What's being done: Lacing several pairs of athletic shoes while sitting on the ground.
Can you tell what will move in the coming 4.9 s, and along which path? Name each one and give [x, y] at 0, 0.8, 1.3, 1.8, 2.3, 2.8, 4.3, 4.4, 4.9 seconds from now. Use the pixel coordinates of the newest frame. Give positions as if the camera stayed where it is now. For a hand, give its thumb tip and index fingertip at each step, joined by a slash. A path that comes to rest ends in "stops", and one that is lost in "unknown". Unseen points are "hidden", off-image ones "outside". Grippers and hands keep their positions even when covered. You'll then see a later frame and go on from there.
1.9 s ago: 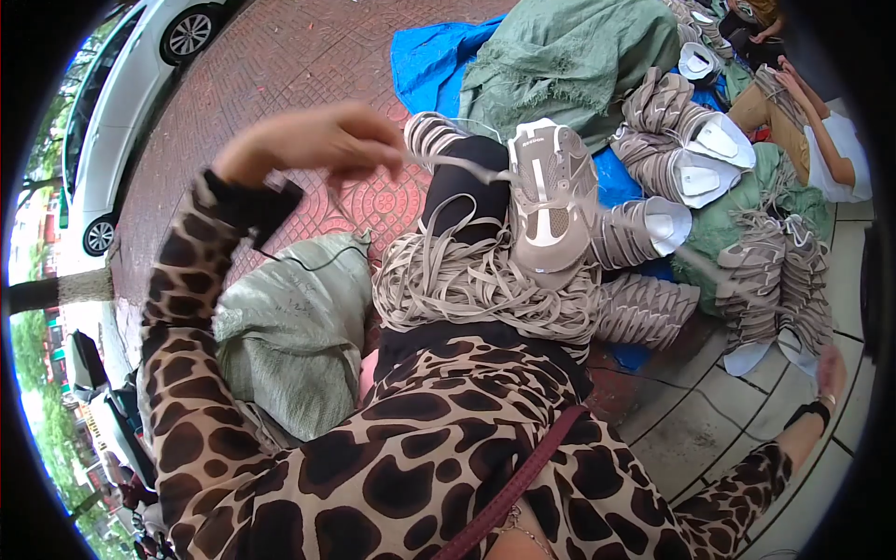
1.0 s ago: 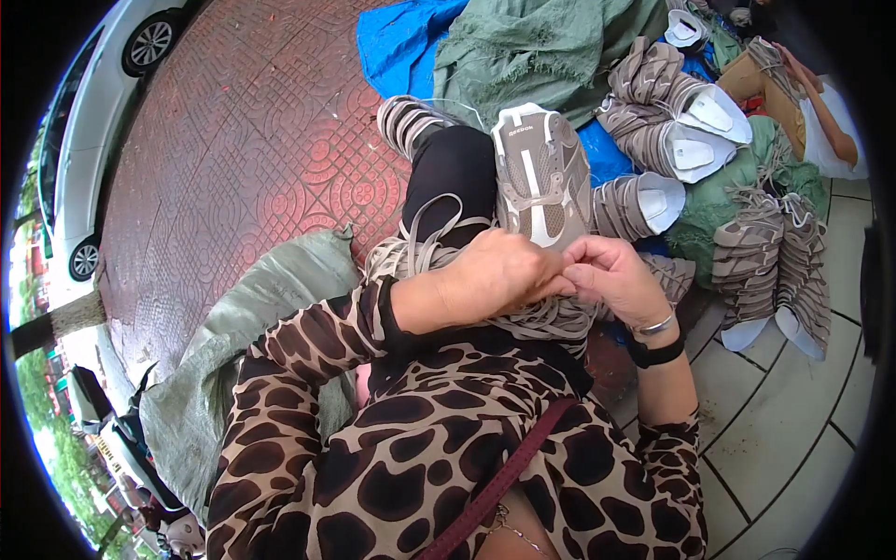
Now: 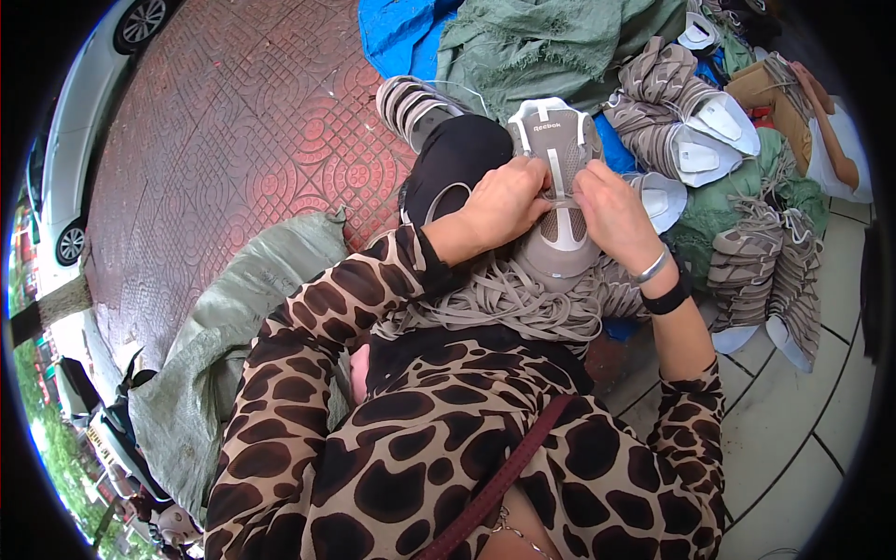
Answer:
beige flat shoelace: [559, 202] [555, 201] [555, 194] [575, 190] [537, 184] [527, 183] [551, 194] stops
left hand: [546, 206]/[539, 186] [542, 205]/[538, 186] [544, 198]/[536, 185] [534, 190]/[530, 177] [204, 172]/[204, 169] [183, 192]/[192, 187] [494, 170]/[495, 162] [508, 181]/[506, 173] [522, 206]/[512, 205]
right hand: [580, 195]/[582, 191] [577, 193]/[580, 190] [569, 188]/[572, 183] [651, 199]/[652, 199] [707, 214]/[701, 199] [605, 220]/[598, 217] [722, 234]/[719, 221] [704, 228]/[699, 218] [610, 239]/[601, 237]

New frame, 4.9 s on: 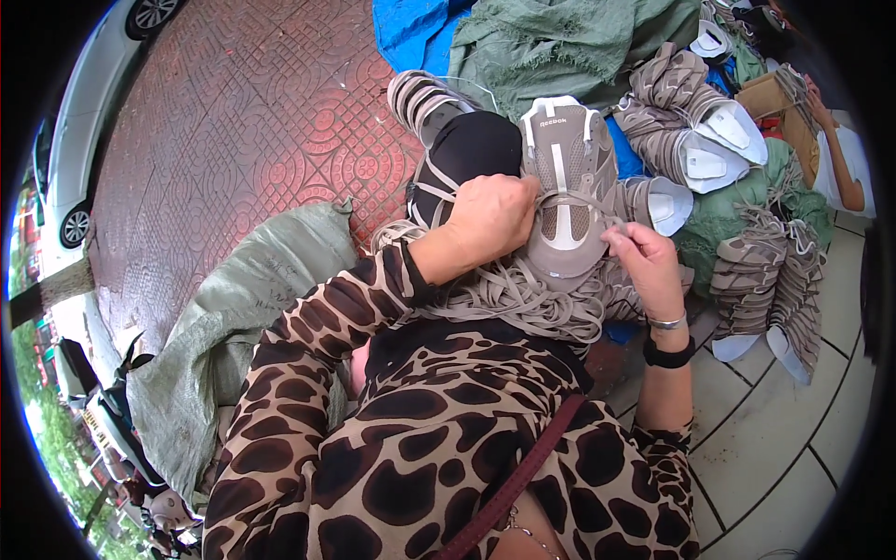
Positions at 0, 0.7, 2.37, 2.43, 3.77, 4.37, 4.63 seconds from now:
left hand: [529, 203]/[520, 202] [533, 202]/[526, 199] [535, 198]/[528, 193] [537, 198]/[529, 192] [535, 98]/[535, 105] [532, 86]/[533, 82] [540, 61]/[544, 64]
right hand: [616, 240]/[607, 238] [601, 185]/[611, 187] [587, 216]/[590, 191] [587, 217]/[591, 194] [577, 63]/[575, 72] [535, 87]/[523, 98] [544, 11]/[534, 22]

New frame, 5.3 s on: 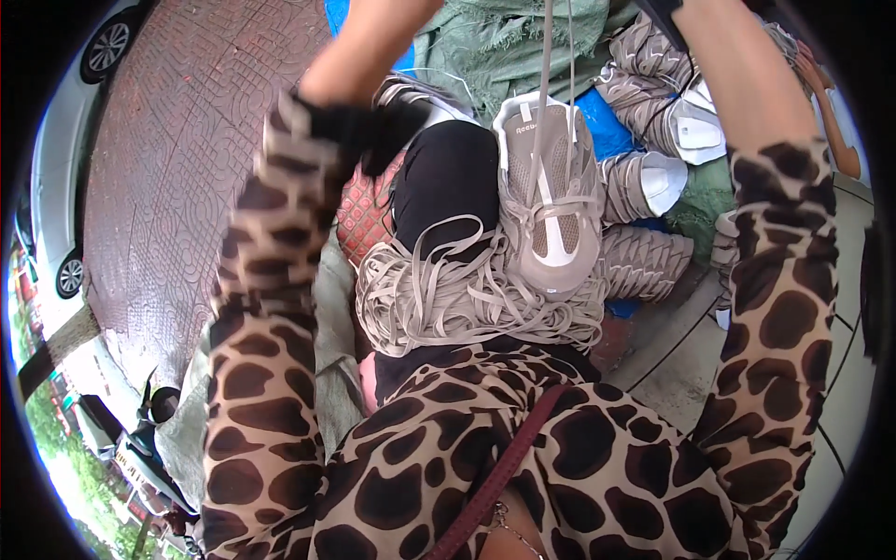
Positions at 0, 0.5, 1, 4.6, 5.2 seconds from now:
left hand: outside [520, 214]/[513, 209] [506, 201]/[499, 192] [244, 169]/[258, 156] [507, 207]/[500, 210]

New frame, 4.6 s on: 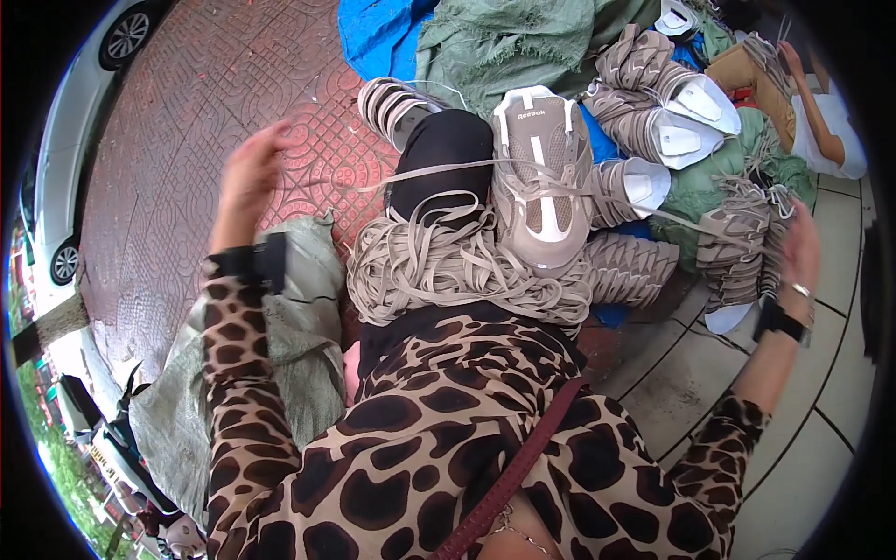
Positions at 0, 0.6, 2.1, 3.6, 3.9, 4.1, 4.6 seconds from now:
beige flat shoelace: [539, 181] [550, 185] [548, 188] [539, 196] [538, 198] [556, 185] [558, 186]
left hand: [274, 131]/[288, 125] [508, 186]/[502, 192] [524, 174]/[517, 171] [548, 287]/[582, 259] [555, 273]/[588, 251] [540, 186]/[538, 174] [539, 173]/[531, 172]
right hand: [799, 222]/[794, 208] [596, 181]/[602, 192] [574, 171]/[578, 174] outside outside outside [548, 71]/[543, 93]

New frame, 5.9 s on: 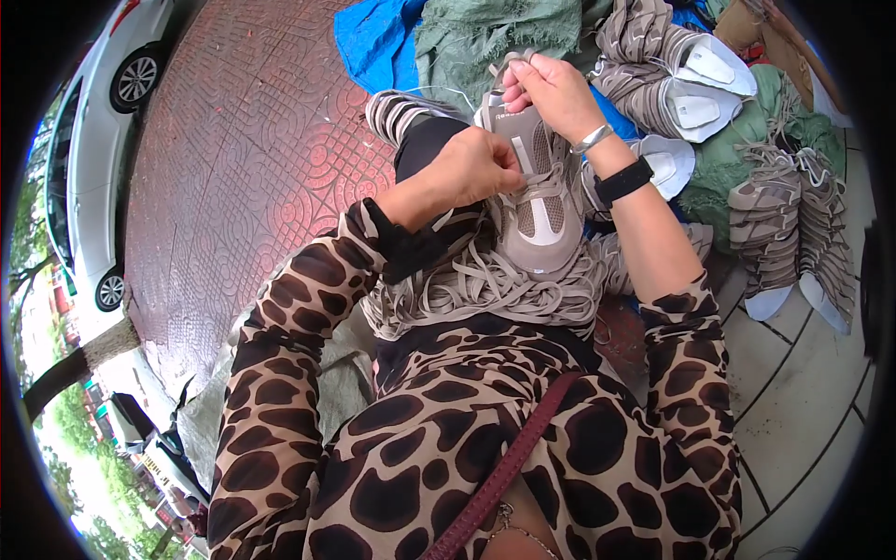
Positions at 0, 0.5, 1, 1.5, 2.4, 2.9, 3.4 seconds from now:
beige flat shoelace: [536, 185] [534, 191] [524, 181] [542, 176] [521, 132] [521, 155] [521, 177]
left hand: [518, 185]/[510, 180] [506, 229]/[502, 215] [487, 201]/[494, 185] [541, 191]/[531, 180] [559, 196]/[568, 182] [548, 206]/[574, 163] [516, 61]/[532, 80]

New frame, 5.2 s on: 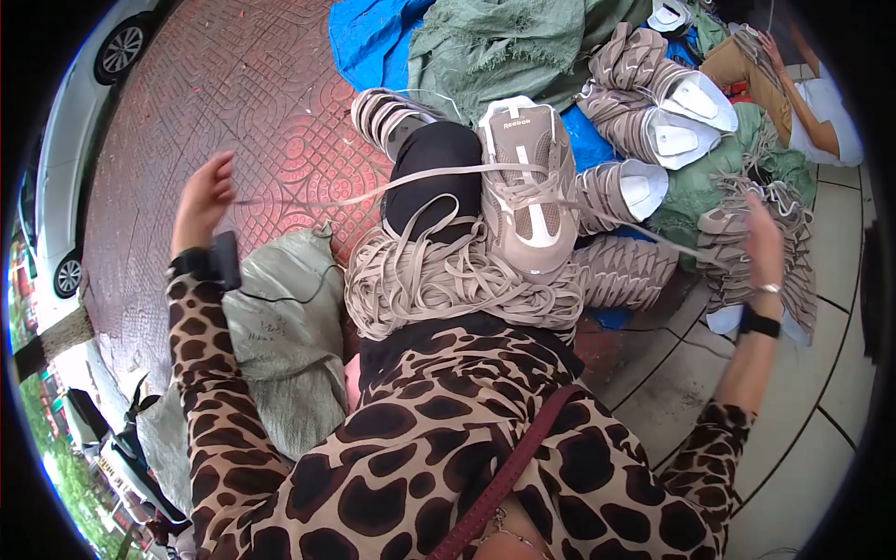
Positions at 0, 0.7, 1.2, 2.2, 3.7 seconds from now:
taupe and white sneaker upper: [529, 188] [539, 189] [540, 187] [536, 194] [540, 208]
left hand: [218, 153]/[233, 154] [495, 183]/[483, 189] [492, 184]/[484, 192] [504, 182]/[496, 175] [557, 160]/[555, 153]
right hand: [752, 214]/[749, 194] [570, 169]/[560, 151] [573, 170]/[560, 150] [584, 185]/[570, 160] [588, 188]/[585, 184]

